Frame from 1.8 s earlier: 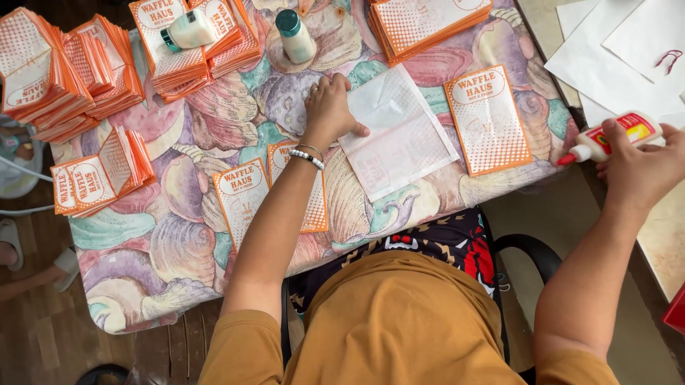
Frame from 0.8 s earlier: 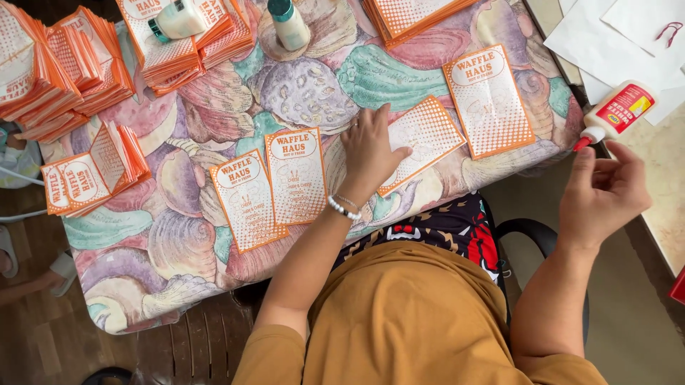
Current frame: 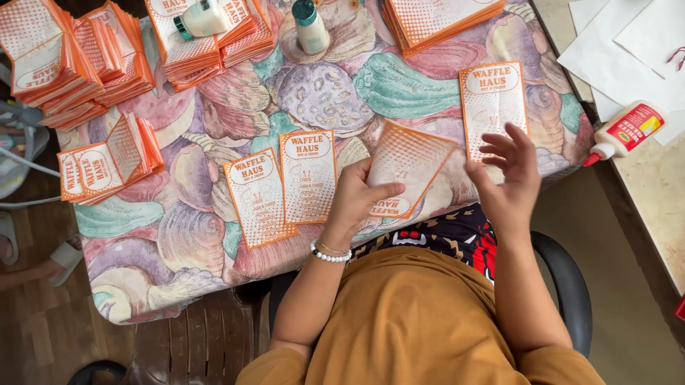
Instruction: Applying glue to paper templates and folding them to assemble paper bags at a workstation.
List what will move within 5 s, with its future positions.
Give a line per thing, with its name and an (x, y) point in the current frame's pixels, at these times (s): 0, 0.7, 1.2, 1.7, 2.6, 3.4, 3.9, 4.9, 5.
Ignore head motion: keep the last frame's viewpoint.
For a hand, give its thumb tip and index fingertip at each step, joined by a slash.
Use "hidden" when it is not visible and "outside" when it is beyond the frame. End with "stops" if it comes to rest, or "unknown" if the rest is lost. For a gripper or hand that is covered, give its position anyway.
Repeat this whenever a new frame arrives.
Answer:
orange and white Waffle Haus paper bag: (409, 169) (427, 188) (427, 195) (425, 198) (414, 184) (410, 173) (435, 185) (454, 172) (454, 172)
left hand: (408, 188)/(395, 167) (414, 167)/(407, 153) (406, 167)/(402, 159) (404, 168)/(407, 163) (390, 150)/(389, 153) (373, 150)/(370, 150) (424, 163)/(421, 141) (387, 156)/(385, 153) (388, 156)/(386, 153)
right hand: (467, 164)/(511, 127) (457, 164)/(518, 114) (464, 164)/(525, 116) (469, 164)/(495, 133) (510, 139)/(505, 136) (465, 163)/(472, 115) (447, 177)/(454, 106) (510, 149)/(570, 104) (510, 148)/(570, 104)

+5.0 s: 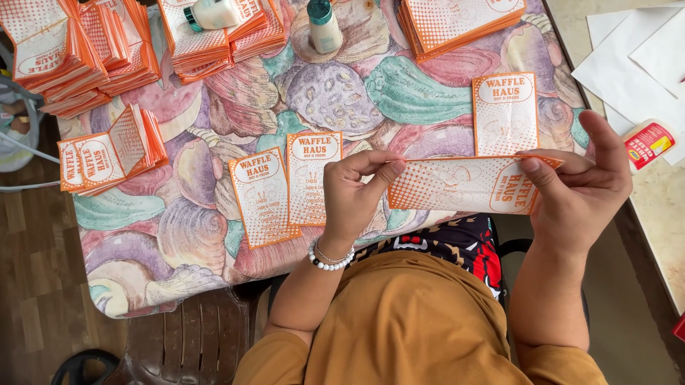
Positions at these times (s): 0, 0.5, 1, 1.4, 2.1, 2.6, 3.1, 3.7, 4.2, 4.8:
orange and white Waffle Haus paper bag: (471, 184) (468, 180) (428, 175) (409, 172) (447, 138) (527, 118) (506, 114) stops
orange and white Waffle Haus paper bag: (311, 178) (311, 178) (311, 178) (311, 178) (311, 178) (311, 178) (314, 177) (366, 148) (388, 147) (398, 131)
left hand: (403, 163)/(401, 160) (401, 160)/(399, 159) (414, 159)/(414, 160) (371, 148)/(372, 148) (384, 150)/(388, 148) (348, 227)/(339, 213) (321, 220)/(328, 216) (359, 184)/(347, 159) (380, 167)/(365, 155) (361, 186)/(320, 145)
right hand: (527, 160)/(592, 120) (522, 158)/(584, 116) (427, 165)/(438, 144) (505, 141)/(500, 149) (448, 156)/(458, 131) (550, 121)/(558, 95) (546, 110)/(578, 88) (405, 165)/(394, 149) (413, 166)/(424, 134) (462, 135)/(490, 78)

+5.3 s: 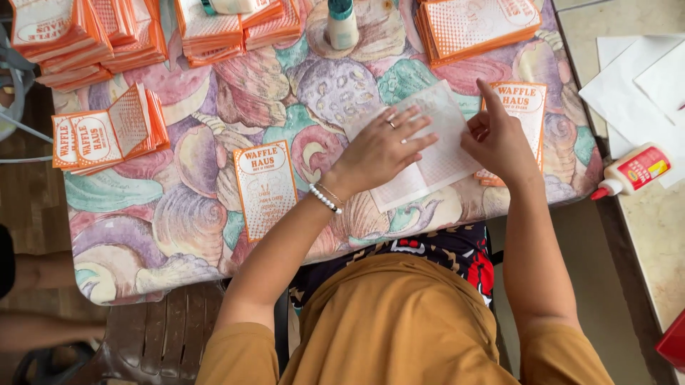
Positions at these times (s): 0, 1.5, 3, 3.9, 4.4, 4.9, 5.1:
white glue bottle with red nozzle: (636, 170) (593, 156) (425, 199) (458, 190) (470, 188) (474, 188) (477, 186)
left hand: (423, 158)/(436, 140) (407, 172)/(425, 155) (389, 204)/(421, 166) (387, 201)/(422, 165) stops
right hand: (468, 139)/(481, 85) (589, 152)/(615, 138) (415, 196)/(437, 193) (451, 184)/(473, 186) (462, 185)/(496, 195) (469, 184)/(502, 192) (470, 182)/(503, 190)

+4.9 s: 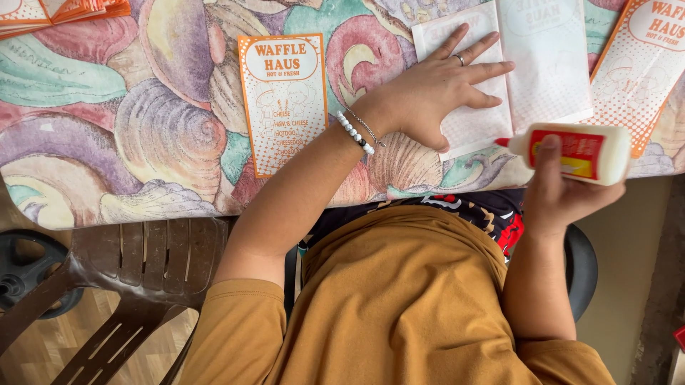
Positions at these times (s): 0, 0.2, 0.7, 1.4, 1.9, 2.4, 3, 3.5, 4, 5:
white glue bottle with red nozzle: (572, 152) (577, 151) (538, 168) (526, 163) (581, 163) (596, 156) (592, 150) (666, 190) (603, 174) (491, 189)
orange and white Waffle Haus paper bag: (503, 71) (503, 71) (503, 71) (503, 71) (503, 71) (503, 71) (506, 74) (473, 86) (485, 76) (475, 83)
left hand: (436, 146)/(499, 105) (435, 144)/(499, 104) (436, 145)/(499, 105) (440, 146)/(498, 106) (435, 147)/(498, 105) (434, 145)/(497, 104) (439, 158)/(499, 106) (456, 147)/(485, 127) (481, 147)/(503, 113) (432, 164)/(462, 128)
right hand: (555, 143)/(601, 162) (558, 140)/(602, 159) (520, 159)/(580, 168) (509, 157)/(568, 160) (562, 150)/(614, 167) (579, 143)/(626, 155) (577, 137)/(622, 150) (675, 180)/outside (587, 163)/(626, 165) (467, 181)/(510, 173)

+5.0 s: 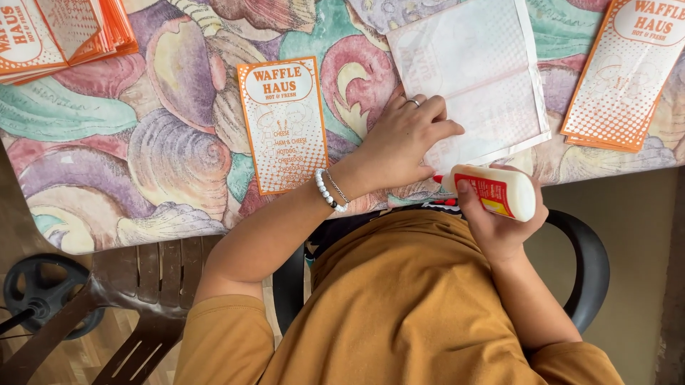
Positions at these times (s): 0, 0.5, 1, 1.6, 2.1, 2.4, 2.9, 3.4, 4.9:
white glue bottle with red nozzle: (491, 189) (485, 194) (517, 184) (517, 187) (550, 177) (584, 171) (600, 165) (606, 162) (557, 175)
right hand: (467, 183)/(509, 172) (464, 184)/(501, 177) (497, 177)/(564, 180) (494, 179)/(555, 179) (531, 163)/(576, 162) (566, 155)/(610, 166) (585, 148)/(625, 153) (589, 144)/(631, 151) (537, 163)/(597, 165)

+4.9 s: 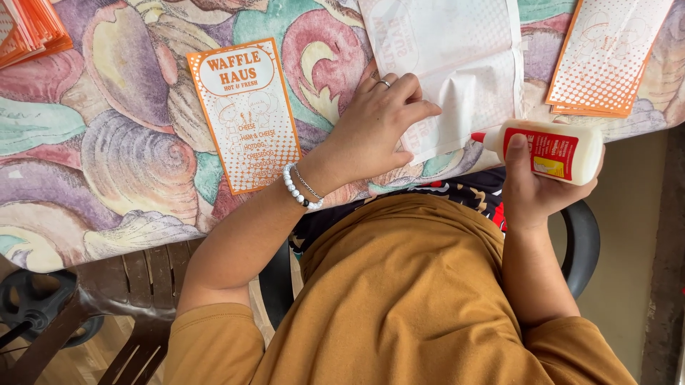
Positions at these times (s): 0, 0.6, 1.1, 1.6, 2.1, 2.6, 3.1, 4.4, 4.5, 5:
white glue bottle with red nozzle: (545, 149) (624, 159) outside outside outside outside stops
orange and white Waffle Haus paper bag: (444, 64) (444, 64) (446, 62) (449, 66) (436, 60) (431, 61) (436, 45) (504, 124) (506, 127) (513, 166)
left hand: (406, 153)/(436, 111) (409, 104)/(392, 49) (394, 116)/(364, 41) (417, 46)/outside (392, 53)/outside (397, 72)/outside (374, 58)/outside (442, 152)/(453, 143) (454, 160)/(461, 154) (524, 160)/(520, 141)
right hand: (524, 137)/(587, 134) (552, 134)/(596, 134) (579, 118)/(628, 123) unknown

